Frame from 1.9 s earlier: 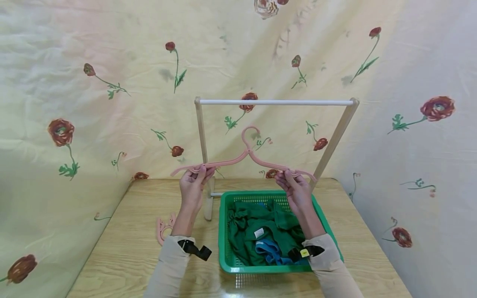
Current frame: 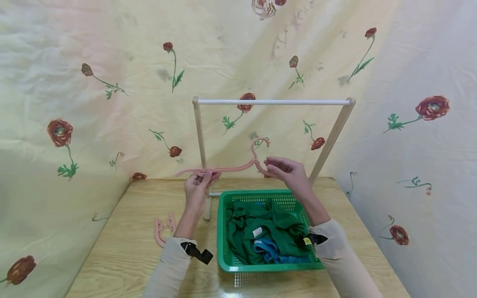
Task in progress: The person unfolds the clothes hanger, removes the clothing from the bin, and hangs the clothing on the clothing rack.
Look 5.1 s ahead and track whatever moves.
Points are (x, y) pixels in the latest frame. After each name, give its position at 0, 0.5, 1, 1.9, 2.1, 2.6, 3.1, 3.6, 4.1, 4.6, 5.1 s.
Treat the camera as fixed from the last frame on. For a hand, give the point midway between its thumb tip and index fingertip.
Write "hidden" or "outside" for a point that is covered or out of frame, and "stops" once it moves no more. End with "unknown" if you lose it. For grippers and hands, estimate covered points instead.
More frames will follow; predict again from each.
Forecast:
pink folding clothes hanger: (255, 161) (260, 168) (263, 168) (276, 169) (279, 171) (282, 174) (283, 173) (286, 172) (291, 171) stops
green T-shirt: (261, 228) (261, 228) (261, 228) (261, 228) (261, 228) (261, 228) (261, 227) (259, 225) (256, 207) (248, 204) (250, 206)
left hand: (218, 171) (225, 174) (227, 173) (248, 193) (252, 204) (255, 230) (255, 232) (256, 208) (255, 178) (246, 179) (239, 185)
right hand: (275, 163) (267, 164) (268, 165) (281, 165) (285, 167) (288, 170) (289, 171) (290, 170) (295, 168) stops

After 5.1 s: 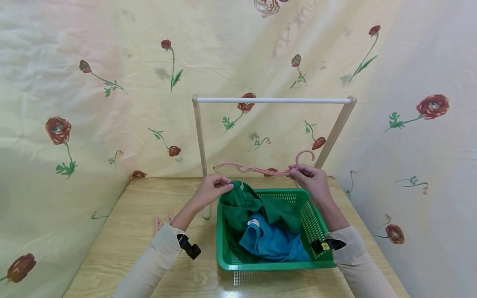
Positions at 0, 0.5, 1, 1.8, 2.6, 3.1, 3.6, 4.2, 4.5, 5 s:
pink folding clothes hanger: (294, 171) (295, 173) (295, 174) (309, 173) (308, 177) (304, 178) (302, 179) (295, 177) (292, 178) (290, 179)
left hand: (240, 186) (240, 197) (228, 214) (229, 172) (234, 181) (238, 184) (247, 178) (268, 154) (266, 167) (255, 183)
right hand: (298, 168) (299, 170) (299, 171) (313, 169) (313, 175) (309, 177) (307, 176) (300, 174) (297, 176) (295, 177)

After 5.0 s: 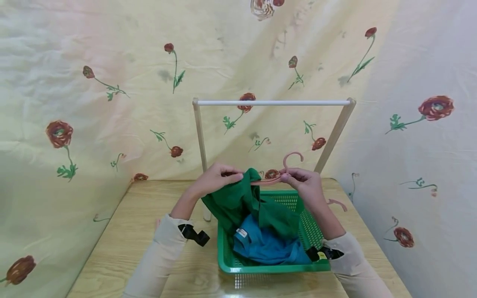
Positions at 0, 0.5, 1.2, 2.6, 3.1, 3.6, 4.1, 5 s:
pink folding clothes hanger: (284, 175) (281, 172) (275, 168) (256, 163) (254, 168) (246, 165) (246, 165) (242, 161)
green T-shirt: (246, 205) (244, 205) (243, 204) (235, 201) stops
left hand: (250, 178) (254, 178) (260, 176) (254, 172) (253, 176) (245, 171) (245, 173) (240, 169)
right hand: (289, 174) (287, 170) (281, 167) (261, 163) (262, 166) (269, 178) (259, 204) (276, 222)

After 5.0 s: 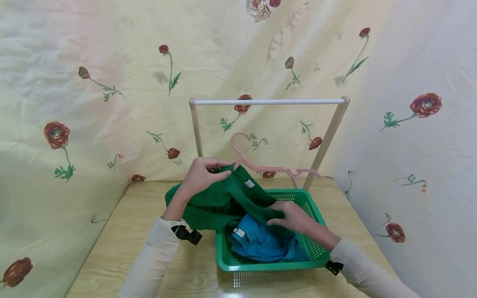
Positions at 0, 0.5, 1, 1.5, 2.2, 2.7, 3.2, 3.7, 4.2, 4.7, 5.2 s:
pink folding clothes hanger: (241, 160) (237, 160) (229, 156) (225, 158) (224, 160) (225, 161) (225, 161) (239, 165) (249, 166) stops
green T-shirt: (233, 202) (235, 199) (231, 195) (234, 195) (236, 196) (237, 195) (239, 195) (245, 202) stops
left hand: (238, 167) (235, 168) (228, 165) (225, 167) (224, 168) (224, 169) (225, 170) (237, 174) (247, 174) stops
right hand: (274, 218) (296, 203) (304, 191) (311, 185) (317, 181) (318, 176) (320, 174) (318, 173) (305, 172) (287, 172) (284, 173)

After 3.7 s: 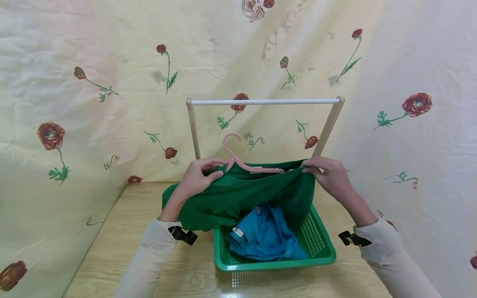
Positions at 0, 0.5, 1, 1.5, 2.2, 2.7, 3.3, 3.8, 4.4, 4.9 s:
pink folding clothes hanger: (234, 160) (244, 161) (248, 161) (245, 161) (246, 161) (250, 159) (249, 157) (249, 158) (251, 160) (257, 157)
left hand: (232, 168) (242, 168) (246, 168) (243, 167) (238, 168) (225, 169) (222, 170) (221, 170) (221, 171) (212, 170)
right hand: (311, 168) (298, 166) (281, 166) (278, 168) (282, 174) (284, 174) (289, 174) (293, 174) (294, 178) (299, 175)

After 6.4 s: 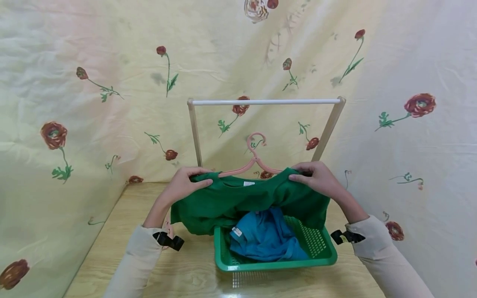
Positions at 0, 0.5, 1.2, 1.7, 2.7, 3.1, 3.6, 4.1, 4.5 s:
pink folding clothes hanger: (255, 159) (253, 156) (248, 158) (250, 170) (250, 143) (257, 111) (242, 74) (207, 29) outside
green T-shirt: (248, 200) (248, 198) (245, 200) (245, 209) (244, 190) (246, 170) (238, 155) (221, 131) (205, 106)
left hand: (220, 178) (221, 176) (218, 179) (218, 188) (215, 163) (213, 134) (193, 105) (161, 71) (116, 42)
right hand: (297, 176) (296, 168) (342, 121) (350, 118) (337, 128) stops

